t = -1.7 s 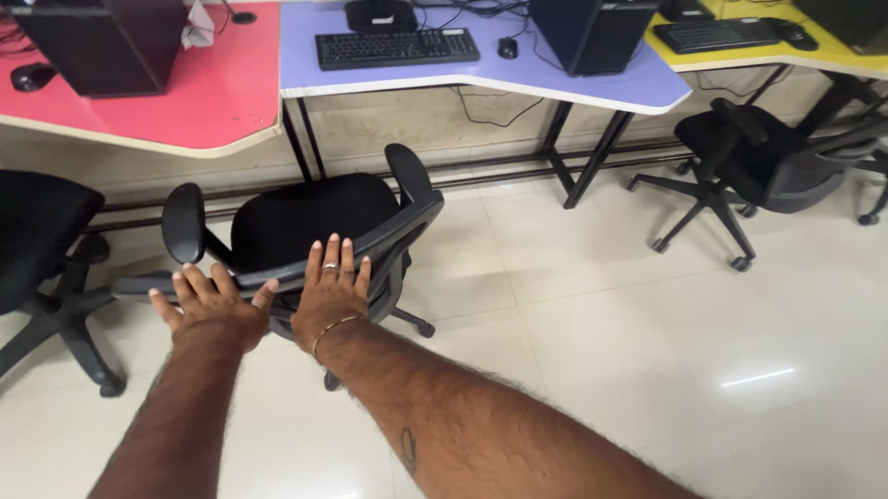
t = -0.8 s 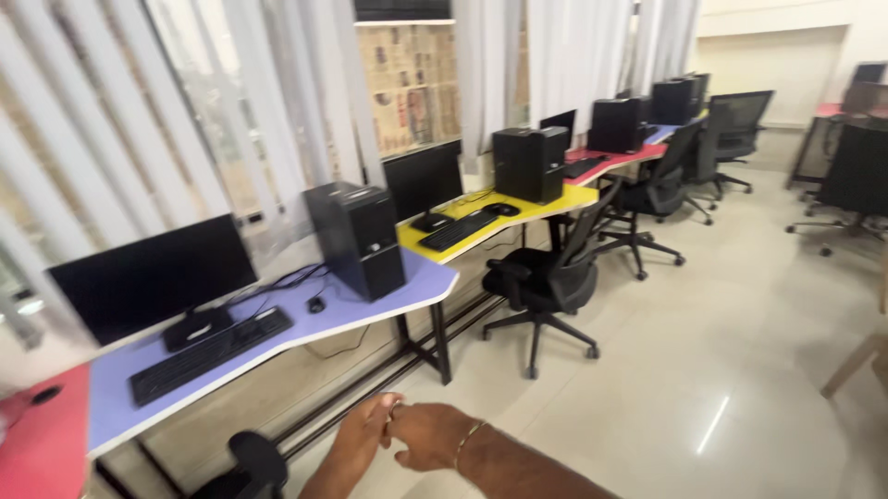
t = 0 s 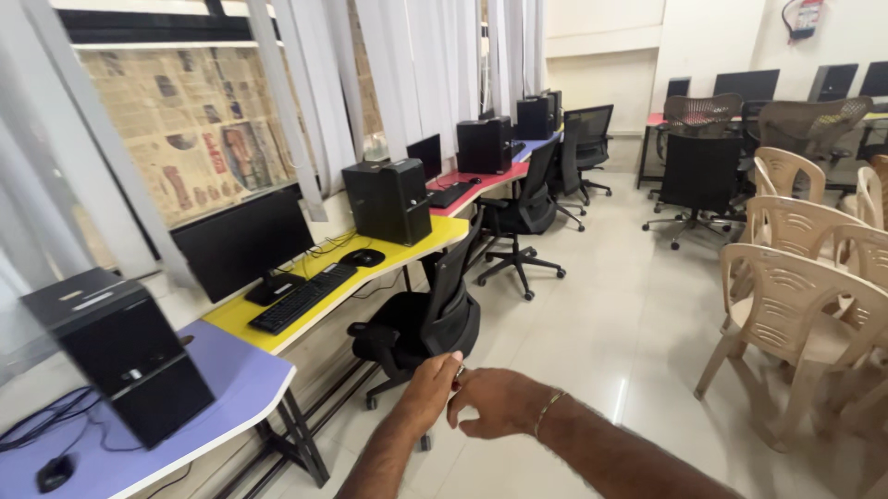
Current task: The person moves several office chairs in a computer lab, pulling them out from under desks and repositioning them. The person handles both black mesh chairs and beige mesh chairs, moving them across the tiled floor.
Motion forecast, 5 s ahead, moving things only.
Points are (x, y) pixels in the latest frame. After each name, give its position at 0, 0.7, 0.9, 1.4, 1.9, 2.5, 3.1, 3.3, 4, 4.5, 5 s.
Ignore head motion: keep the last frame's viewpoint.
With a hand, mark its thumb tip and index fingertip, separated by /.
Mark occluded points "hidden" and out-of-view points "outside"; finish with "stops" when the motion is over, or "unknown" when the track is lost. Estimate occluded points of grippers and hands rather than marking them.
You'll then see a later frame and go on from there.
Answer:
black mesh office chair: (423, 322) (423, 322) (423, 322) (433, 328) (425, 355) (422, 368) (413, 449) (406, 488) outside outside outside
left hand: (458, 353)/(464, 378) (506, 298)/(507, 300) (497, 276)/(496, 276) (470, 289)/(457, 274) (441, 328)/(435, 319) (415, 380)/(412, 364) (433, 476)/(381, 487) outside outside outside outside
right hand: (466, 429)/(455, 428) (529, 339)/(520, 335) (540, 319)/(532, 316) (507, 278)/(487, 263) (513, 313)/(485, 292) (493, 335)/(455, 313) (470, 433)/(456, 412) (455, 487)/(454, 461) outside outside outside

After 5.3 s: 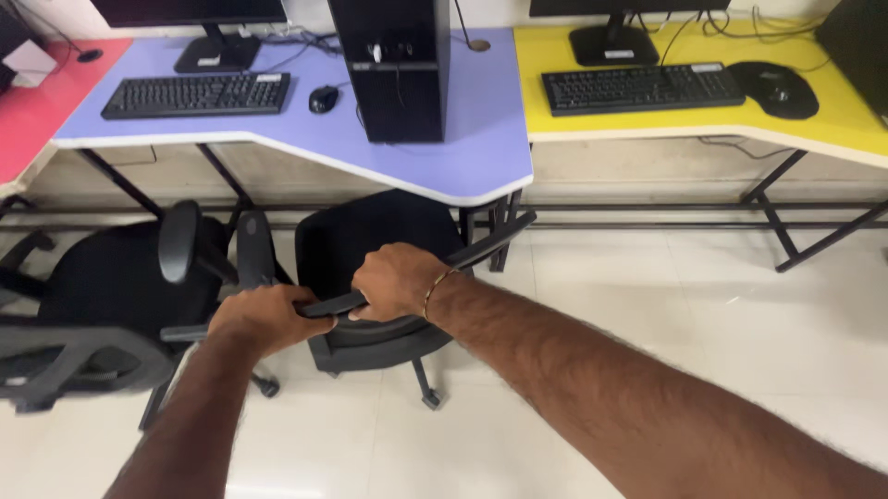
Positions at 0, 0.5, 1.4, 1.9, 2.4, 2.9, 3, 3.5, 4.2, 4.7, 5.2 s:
black mesh office chair: (377, 284) (374, 281) (389, 272) (517, 233) stops
left hand: (331, 330)/(314, 312) (316, 319)/(305, 294) (372, 295)/(350, 284) (453, 273)/(445, 213) (799, 335)/(805, 276) outside outside outside outside outside outside
right hand: (356, 320)/(381, 299) (336, 313)/(361, 291) (386, 299)/(402, 232) (571, 331)/(579, 256) (858, 359)/outside outside outside outside outside outside outside

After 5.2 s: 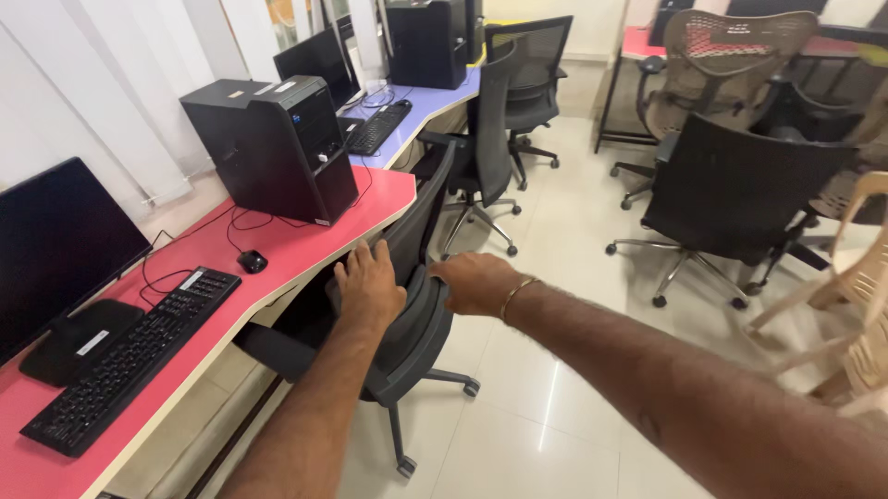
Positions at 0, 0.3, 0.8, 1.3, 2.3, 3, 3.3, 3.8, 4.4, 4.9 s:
black mesh office chair: (388, 319) (389, 318) (375, 329) (388, 365) outside outside outside outside outside hidden
left hand: (395, 292)/(379, 242) (386, 282)/(376, 251) (355, 299)/(359, 280) (366, 363)/(368, 335) outside outside outside unknown
right hand: (453, 305)/(434, 276) (453, 276)/(428, 244) (415, 261)/(379, 246) (404, 318)/(381, 302) outside outside outside unknown

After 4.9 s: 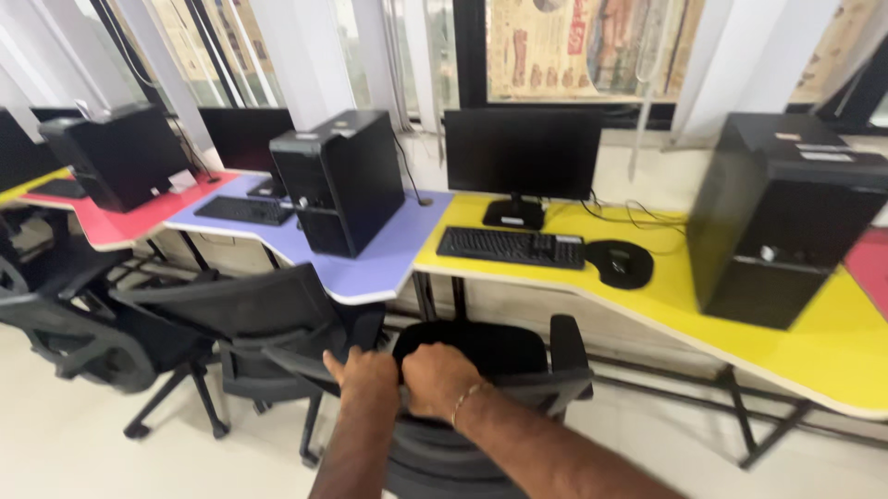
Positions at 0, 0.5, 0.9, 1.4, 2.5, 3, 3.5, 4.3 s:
black mesh office chair: (465, 402) (409, 393) (448, 385) (573, 412) (576, 390) (585, 382) (605, 382) (719, 418)
left hand: (383, 382)/(386, 375) (345, 368)/(352, 354) (405, 378)/(419, 368) (583, 400)/(589, 396) (567, 362)/(576, 357) (556, 348)/(557, 340) (560, 354)/(558, 343) (712, 385)/(738, 331)
right hand: (421, 390)/(423, 384) (379, 369)/(379, 366) (449, 382)/(450, 378) (633, 407)/(636, 402) (613, 376)/(615, 371) (589, 355)/(592, 350) (583, 361)/(590, 354) outside

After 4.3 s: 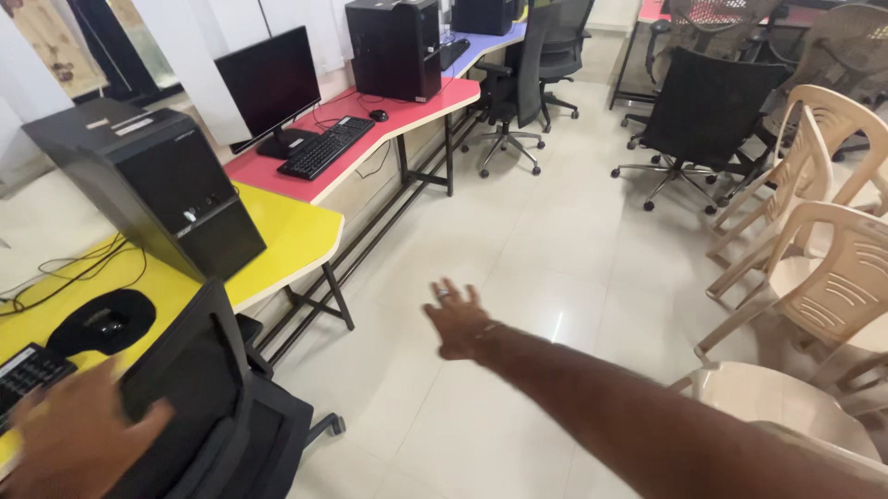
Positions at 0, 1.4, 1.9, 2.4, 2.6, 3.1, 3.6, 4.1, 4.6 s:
left hand: (164, 406)/(122, 352) (631, 181)/(636, 165) (640, 156)/(645, 148) (671, 131)/(677, 123) (682, 122)/(687, 115) (693, 100)/(696, 97) (701, 97)/(716, 81) (682, 126)/(694, 114) (689, 117)/(686, 106)
right hand: (441, 354)/(426, 306) (674, 166)/(662, 166) (679, 146)/(669, 147) (691, 119)/(684, 119) (714, 117)/(707, 119) (741, 103)/(732, 106) (739, 105)/(739, 88) (721, 134)/(718, 119) (723, 121)/(716, 108)

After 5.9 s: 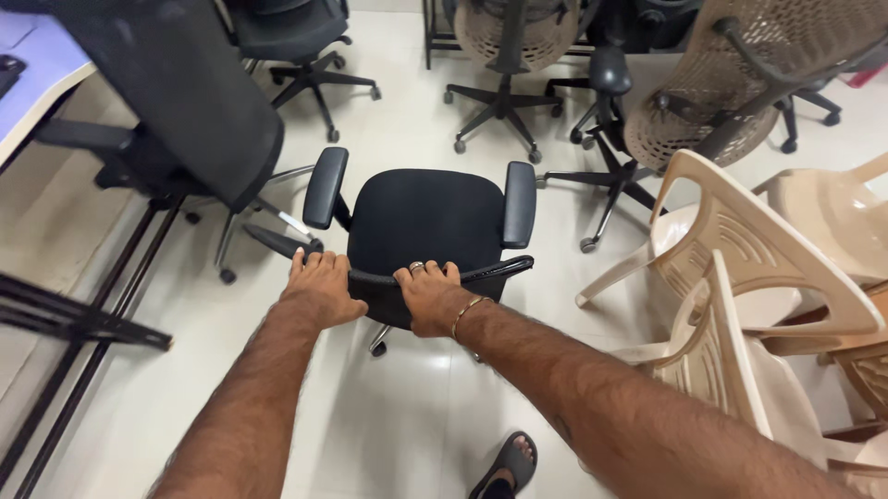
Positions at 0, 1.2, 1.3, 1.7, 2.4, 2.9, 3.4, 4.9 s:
black office chair with chrome base: (420, 247) (246, 369) (234, 385) (202, 453) outside outside outside outside
left hand: (359, 311)/(341, 268) (253, 484)/(209, 467) outside/(212, 484) outside outside outside outside outside
right hand: (423, 321)/(403, 279) (317, 408)/(278, 404) (319, 412)/(276, 414) (305, 446)/(256, 463) outside outside outside outside

